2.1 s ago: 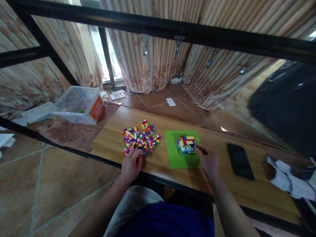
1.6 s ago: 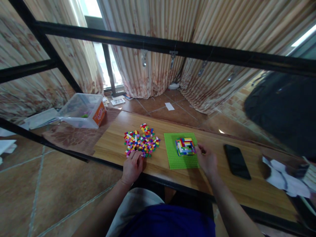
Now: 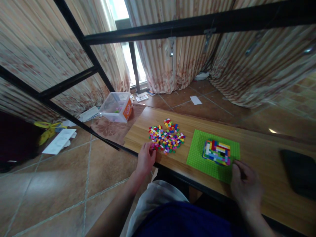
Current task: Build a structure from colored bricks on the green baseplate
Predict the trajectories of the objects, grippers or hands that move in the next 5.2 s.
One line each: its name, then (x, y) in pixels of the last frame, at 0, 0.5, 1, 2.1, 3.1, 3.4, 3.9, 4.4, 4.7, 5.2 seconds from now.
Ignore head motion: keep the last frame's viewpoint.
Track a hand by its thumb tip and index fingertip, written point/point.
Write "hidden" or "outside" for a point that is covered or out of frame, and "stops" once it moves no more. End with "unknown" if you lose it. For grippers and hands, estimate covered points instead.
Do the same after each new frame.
small pale brick: hidden (160, 147) (161, 145) (207, 154) (212, 155) (211, 155) (211, 154) (211, 154) hidden hidden
left hand: (154, 151)/(155, 144) (159, 152)/(161, 145) (161, 148)/(163, 142) (203, 155)/(206, 155) (208, 154)/(212, 157) (208, 156)/(212, 156) (209, 155)/(211, 156) (187, 155)/(192, 150) (156, 143)/(156, 137) (145, 133)/(147, 127)
right hand: (235, 167)/(233, 163) (232, 167)/(229, 165) (231, 166)/(227, 164) (232, 166)/(226, 162) (233, 166)/(226, 162) (232, 166)/(226, 162) (231, 166)/(225, 162) (231, 166)/(226, 163) (235, 167)/(230, 163) (177, 155)/(176, 153)

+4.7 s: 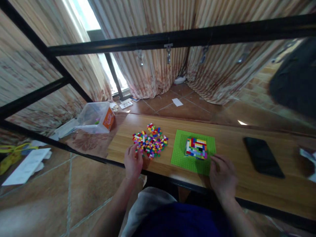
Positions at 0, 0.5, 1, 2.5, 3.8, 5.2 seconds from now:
small toy brick: hidden (160, 157) (159, 158) (192, 152) (186, 153) hidden
left hand: (140, 151)/(140, 144) (129, 141)/(131, 135) (130, 141)/(134, 138) stops
right hand: (211, 161)/(208, 158) (162, 158)/(161, 157) (161, 158)/(159, 160) (194, 154)/(194, 153) (187, 160)/(185, 157) (159, 162)/(158, 162)

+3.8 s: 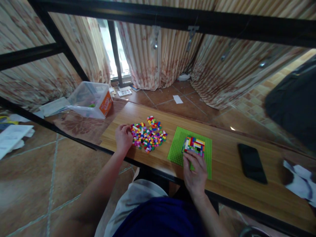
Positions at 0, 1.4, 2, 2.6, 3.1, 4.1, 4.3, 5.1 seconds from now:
small toy brick: hidden (154, 155) (160, 152) (192, 152) (191, 152) (191, 152) hidden hidden
right hand: (185, 158)/(183, 155) (155, 156)/(154, 156) (161, 153)/(159, 155) (194, 154)/(193, 153) (193, 152)/(193, 152) (198, 150)/(197, 148) (191, 147)/(193, 145) (184, 133)/(189, 128)

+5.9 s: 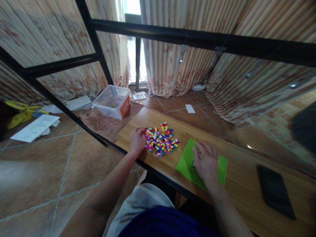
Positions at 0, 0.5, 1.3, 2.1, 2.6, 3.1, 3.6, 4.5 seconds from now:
small purple brick: hidden (160, 156) (160, 157) (176, 161) (174, 159) (174, 157) (174, 156) (176, 155)
small purple brick: hidden hidden hidden hidden hidden hidden (171, 150) (199, 175)
right hand: (193, 148)/(192, 145) (161, 157)/(160, 153) (159, 157)/(159, 156) (175, 160)/(173, 159) (174, 158)/(171, 159) (172, 155)/(170, 155) (170, 153)/(168, 148) (201, 172)/(196, 171)

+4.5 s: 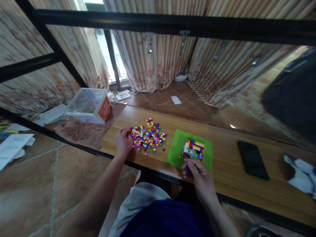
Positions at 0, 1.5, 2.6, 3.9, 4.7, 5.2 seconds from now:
small purple brick: (164, 149) (164, 149) (164, 149) (164, 149) (166, 158) (196, 159)
small purple brick: (186, 164) (192, 155) (193, 155) hidden hidden hidden
right hand: (188, 161)/(184, 161) (195, 156)/(194, 156) (204, 151)/(204, 149) (177, 149)/(176, 145) (166, 159)/(164, 159) (199, 161)/(197, 158)

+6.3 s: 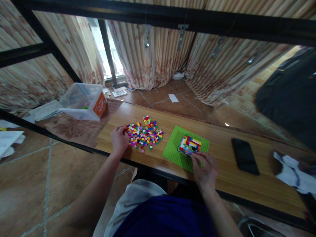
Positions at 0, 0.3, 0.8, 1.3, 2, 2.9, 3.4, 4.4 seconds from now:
small dark brick: hidden hidden hidden hidden hidden hidden (155, 150) (178, 149)
right hand: (193, 156)/(191, 155) (193, 157)/(191, 156) (200, 155)/(199, 152) (190, 148)/(192, 144) (187, 145)/(188, 138) (194, 146)/(199, 143) (156, 151)/(156, 151) (179, 151)/(176, 149)

